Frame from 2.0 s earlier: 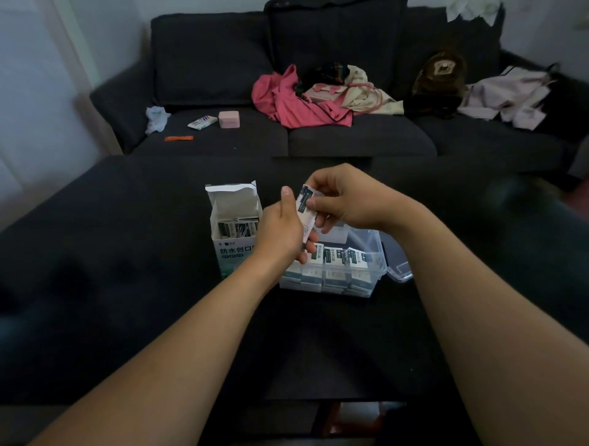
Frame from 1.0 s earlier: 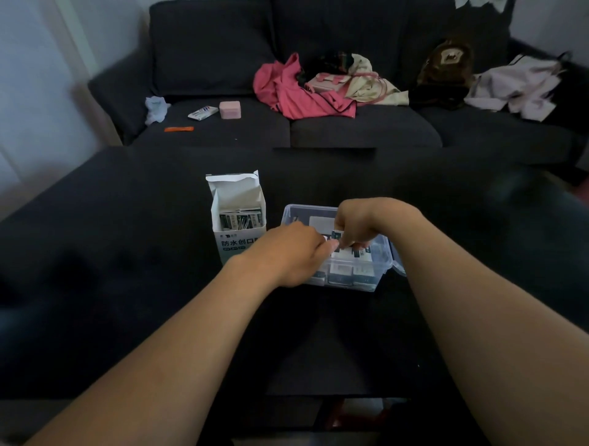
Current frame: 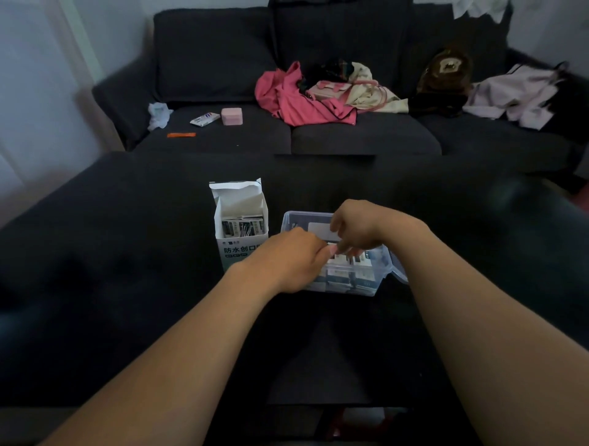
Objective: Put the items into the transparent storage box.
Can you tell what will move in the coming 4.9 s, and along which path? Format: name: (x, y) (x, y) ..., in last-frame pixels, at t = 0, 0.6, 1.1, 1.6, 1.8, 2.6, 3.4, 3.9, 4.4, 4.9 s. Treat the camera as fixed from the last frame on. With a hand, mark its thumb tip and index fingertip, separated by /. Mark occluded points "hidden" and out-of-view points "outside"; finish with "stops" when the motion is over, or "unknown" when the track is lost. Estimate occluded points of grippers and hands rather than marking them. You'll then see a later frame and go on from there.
white and green bandage carton: (241, 234) (241, 234) (246, 233) (244, 235) (242, 235) (228, 237) (218, 221) stops
stack of wrapped bandages: hidden hidden hidden hidden hidden (234, 210) (277, 181) (287, 207) (289, 211) (279, 233)
left hand: (336, 243)/(318, 268) (219, 189)/(210, 179) (220, 219)/(225, 216) (222, 221)/(227, 219) (220, 222)/(228, 218) (211, 215)/(209, 210) (216, 167)/(213, 166) (289, 191)/(305, 203) (288, 189)/(309, 206) (299, 208)/(297, 210)
right hand: (335, 249)/(331, 233) (264, 207)/(246, 203) (253, 230)/(242, 219) (263, 221)/(246, 220) (256, 225)/(243, 223) (247, 192)/(242, 194) (300, 164)/(295, 167) (301, 195)/(292, 189) (325, 183)/(317, 183) (243, 192)/(237, 192)

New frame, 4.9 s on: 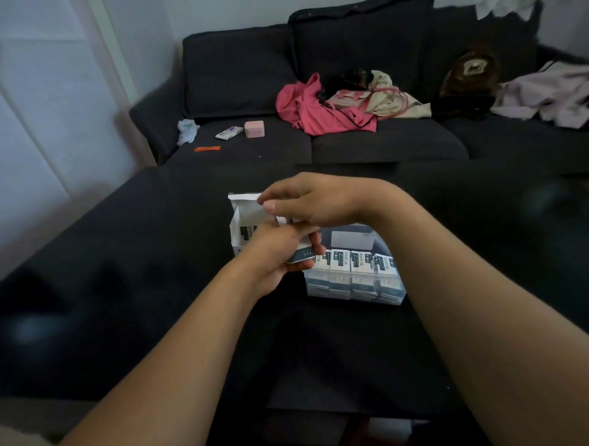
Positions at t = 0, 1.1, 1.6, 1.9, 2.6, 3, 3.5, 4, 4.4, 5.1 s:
white and green bandage carton: (247, 229) (247, 229) (247, 229) (247, 229) (247, 229) (247, 229) (247, 229) (252, 246) (261, 245) (264, 246)
stack of wrapped bandages: (302, 243) (309, 227) (324, 248) (321, 256) (317, 256) (316, 255) (319, 260) hidden hidden hidden
left hand: (321, 218)/(319, 220) (298, 202)/(322, 222) (311, 240)/(313, 241) (308, 250)/(312, 244) (310, 252)/(312, 242) (311, 251)/(311, 242) (309, 242)/(307, 239) (243, 223)/(240, 236) (246, 220)/(245, 237) (245, 219)/(244, 225)
right hand: (268, 204)/(262, 204) (314, 210)/(307, 209) (328, 240)/(324, 241) (321, 254)/(318, 253) (316, 255)/(317, 250) (313, 258)/(313, 247) (316, 241)/(316, 235) (272, 226)/(252, 225) (280, 237)/(262, 238) (282, 194)/(283, 196)

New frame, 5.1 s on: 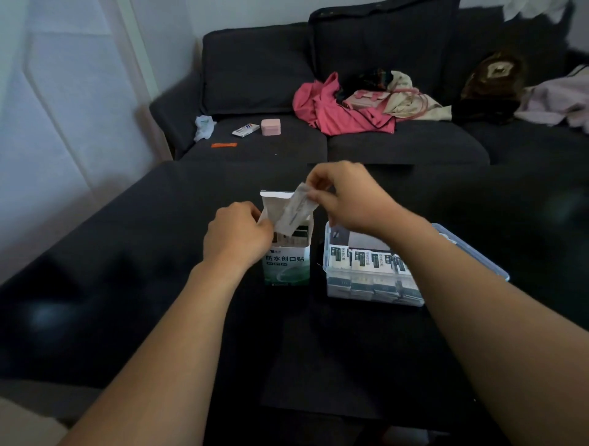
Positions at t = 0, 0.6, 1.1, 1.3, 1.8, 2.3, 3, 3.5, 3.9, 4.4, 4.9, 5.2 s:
white and green bandage carton: (287, 245) (295, 235) stops
stack of wrapped bandages: (295, 211) (324, 212) (319, 223) (319, 215) (316, 209) (336, 224) (346, 228) (381, 218) (374, 248) (363, 259) (359, 263) (359, 263)
left hand: (267, 217)/(265, 222) (321, 198)/(327, 207) (328, 217)/(338, 219) (322, 203)/(350, 219) (322, 187)/(345, 190) (358, 220)/(358, 217) (333, 191)/(365, 229) (350, 197)/(361, 230) (352, 247)/(353, 252) (350, 258)/(338, 280) stops
right hand: (306, 192)/(307, 194) (337, 195)/(333, 197) (333, 219)/(316, 209) (330, 205)/(323, 207) (333, 221)/(332, 236) (312, 204)/(299, 208) (347, 212)/(338, 213) (389, 207)/(380, 207) (376, 237)/(370, 239) (362, 258)/(359, 255) (359, 264)/(355, 251) (356, 264)/(358, 253)

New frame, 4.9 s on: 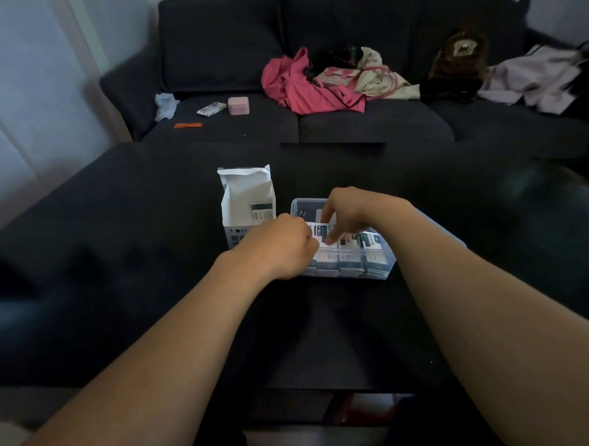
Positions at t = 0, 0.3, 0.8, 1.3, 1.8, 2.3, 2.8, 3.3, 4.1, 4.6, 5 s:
white and green bandage carton: (248, 211) (248, 211) (248, 211) (241, 186) (249, 191) (254, 209) (252, 216) (250, 219) (214, 203) stops
stack of wrapped bandages: hidden hidden hidden hidden hidden hidden hidden hidden (278, 138) (237, 167) (305, 210)
left hand: (312, 234)/(299, 257) (313, 234)/(300, 257) (231, 180)/(207, 170) (221, 181)/(235, 200) (234, 181)/(237, 201) (235, 190)/(234, 213) (233, 188)/(230, 211) (235, 187)/(234, 211) (267, 146)/(250, 150) (250, 157)/(267, 151) (306, 161)/(336, 216)
right hand: (326, 242)/(323, 229) (323, 242)/(325, 231) (270, 188)/(261, 186) (256, 204)/(237, 180) (259, 216)/(250, 206) (275, 210)/(259, 206) (262, 216)/(248, 213) (266, 213)/(254, 213) (300, 145)/(294, 146) (293, 146)/(288, 147) (333, 191)/(326, 197)

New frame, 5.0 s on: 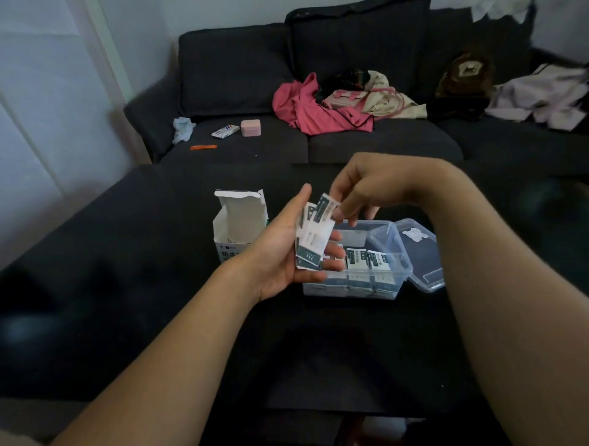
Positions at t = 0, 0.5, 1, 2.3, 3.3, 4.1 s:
white and green bandage carton: (239, 234) (239, 234) (239, 234) (239, 234) (239, 234) (250, 217)
stack of wrapped bandages: (314, 234) (305, 229) (305, 216) (360, 256) (357, 260) hidden
left hand: (315, 188)/(344, 238) (330, 222)/(331, 223) (327, 222)/(321, 225) (336, 262)/(333, 258) (305, 210)/(312, 200) (231, 196)/(235, 218)
right hand: (341, 214)/(334, 219) (292, 207)/(278, 212) (304, 207)/(298, 215) (357, 254)/(356, 256) (334, 221)/(333, 220) (277, 245)/(232, 209)

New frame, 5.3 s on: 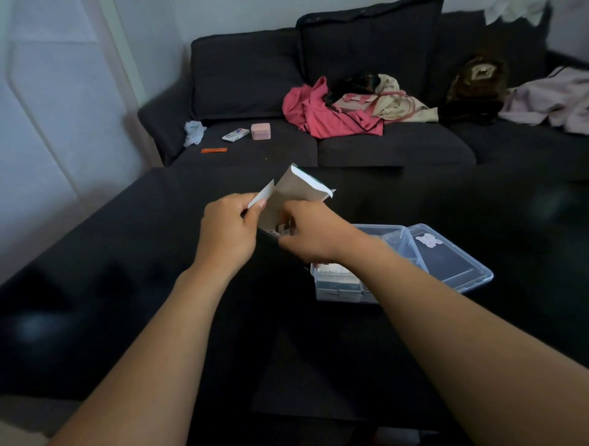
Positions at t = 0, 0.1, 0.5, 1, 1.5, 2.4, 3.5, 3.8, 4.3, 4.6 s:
white and green bandage carton: (280, 210) (278, 211) (285, 217) (264, 235) (259, 234) stops
stack of wrapped bandages: hidden hidden (281, 231) (279, 213) (304, 199) (320, 217) (359, 216) (396, 252) (395, 270) (396, 270)
left hand: (259, 197)/(263, 204) (260, 197)/(264, 205) (269, 201)/(267, 221) (236, 209)/(241, 224) (271, 170)/(288, 194) (312, 213)/(334, 218) (343, 198)/(346, 211) (387, 287)/(376, 264) (385, 306)/(374, 290) (386, 303)/(373, 292)
right hand: (282, 236)/(285, 228) (283, 225)/(286, 231) (298, 232)/(292, 229) (301, 217)/(300, 207) (323, 205)/(315, 195) (338, 210)/(322, 184) (368, 199)/(361, 206) (400, 238)/(398, 244) (397, 260)/(384, 245) (395, 264)/(386, 242)

